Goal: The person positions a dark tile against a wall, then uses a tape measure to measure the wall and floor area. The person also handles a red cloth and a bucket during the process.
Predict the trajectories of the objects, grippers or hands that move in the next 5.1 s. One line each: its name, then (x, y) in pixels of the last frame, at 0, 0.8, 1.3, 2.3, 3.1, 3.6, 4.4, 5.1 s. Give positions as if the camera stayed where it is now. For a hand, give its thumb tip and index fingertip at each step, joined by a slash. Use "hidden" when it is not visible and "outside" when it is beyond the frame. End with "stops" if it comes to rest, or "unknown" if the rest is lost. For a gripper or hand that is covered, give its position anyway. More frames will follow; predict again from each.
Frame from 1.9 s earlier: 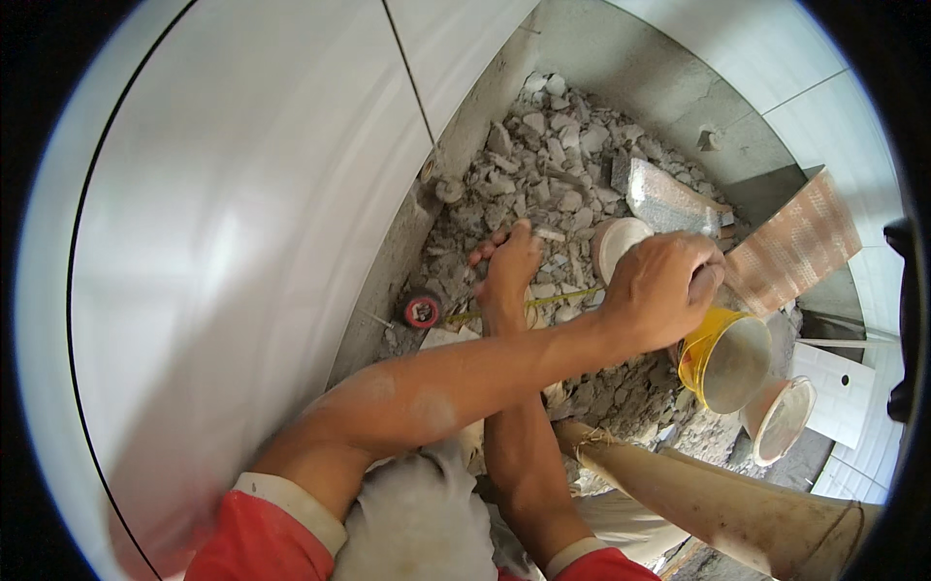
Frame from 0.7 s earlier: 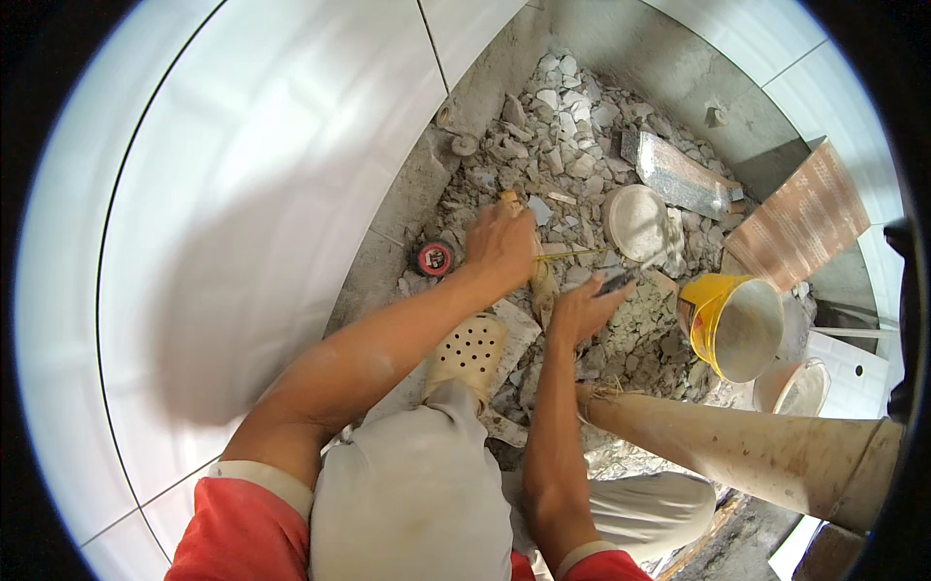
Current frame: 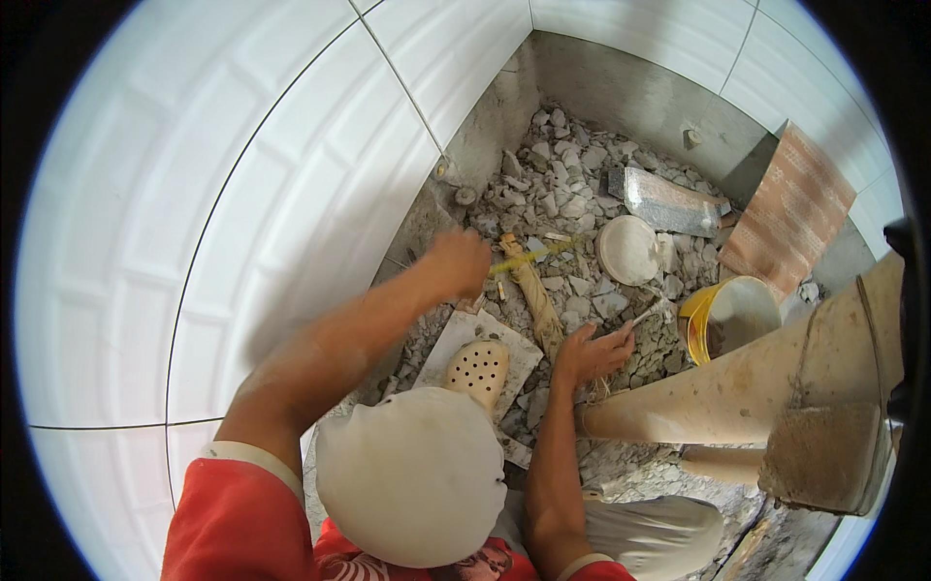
red tape measure: (468, 270) (497, 49) (505, 68) stops
left hand: (471, 287)/(463, 270) (502, 58)/(497, 52) (507, 74)/(501, 71) (510, 77)/(504, 72) (508, 79)/(503, 73) (505, 83)/(501, 76) stops
right hand: (596, 325)/(634, 324) (603, 325)/(623, 319) (609, 326)/(626, 319) stops

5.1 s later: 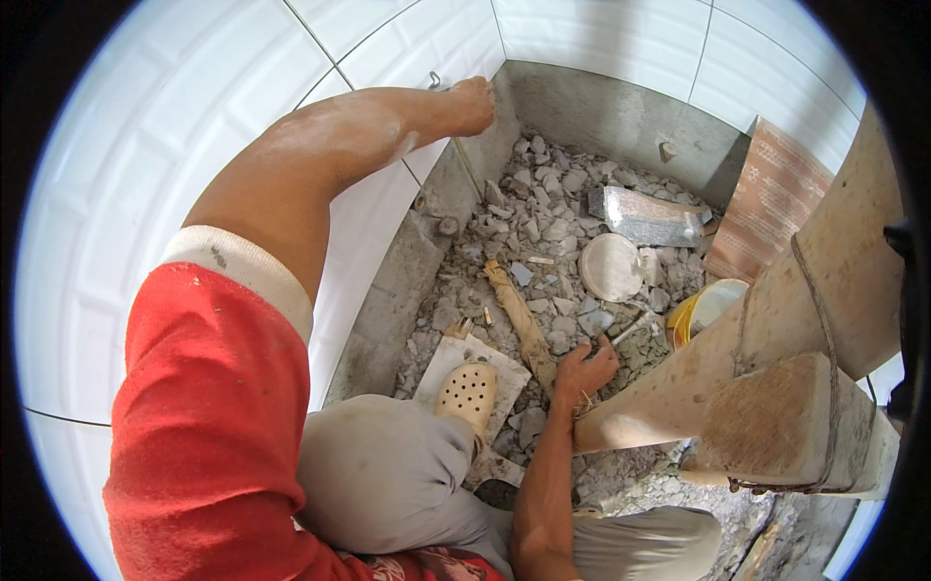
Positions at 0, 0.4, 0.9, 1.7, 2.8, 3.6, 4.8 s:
red tape measure: (477, 110) (481, 106) (487, 110) (473, 79) outside outside outside
dark-handled trowel: (624, 333) (626, 332) (626, 331) (625, 327) (626, 266) stops
left hand: (469, 124)/(468, 118) (462, 122)/(467, 116) (466, 125)/(471, 117) (442, 94)/(456, 90) outside outside outside
right hand: (589, 342)/(606, 338) (589, 342)/(606, 336) (589, 342)/(605, 337) (581, 334)/(598, 326) (529, 401)/(560, 375) unknown

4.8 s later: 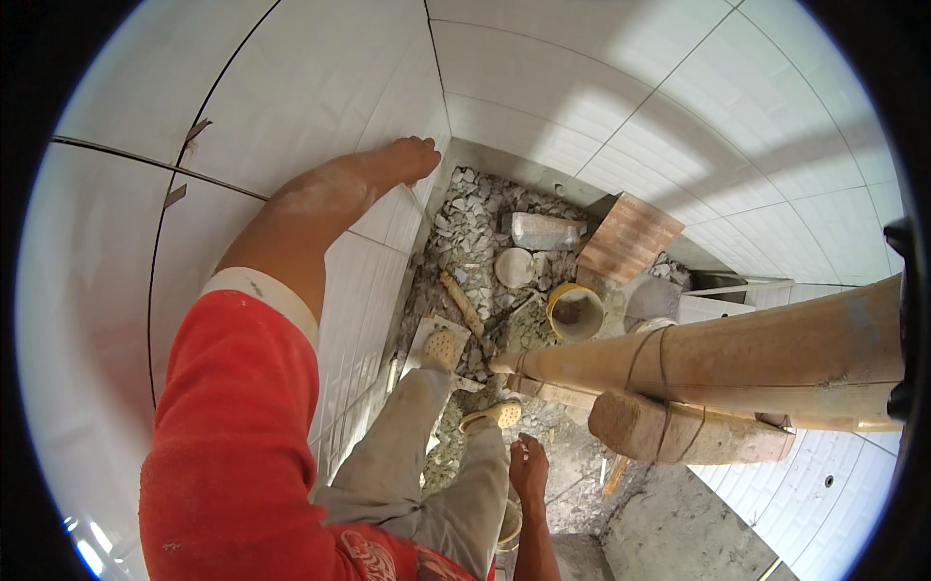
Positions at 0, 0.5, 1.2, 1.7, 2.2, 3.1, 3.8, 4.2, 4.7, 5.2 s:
red tape measure: (419, 166) (406, 151) hidden hidden hidden hidden hidden hidden hidden hidden
left hand: (409, 182)/(424, 161) (391, 170)/(411, 149) unknown
right hand: (518, 445)/(522, 436) (543, 469)/(547, 457) unknown

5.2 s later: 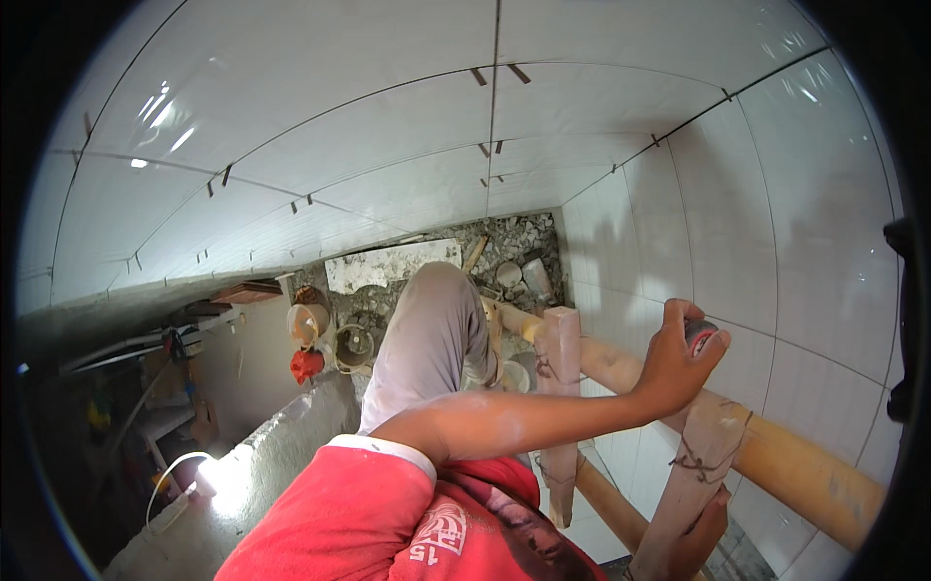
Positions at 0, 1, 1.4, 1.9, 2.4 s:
right hand: (718, 497)/(715, 477) (833, 513)/(796, 514) unknown

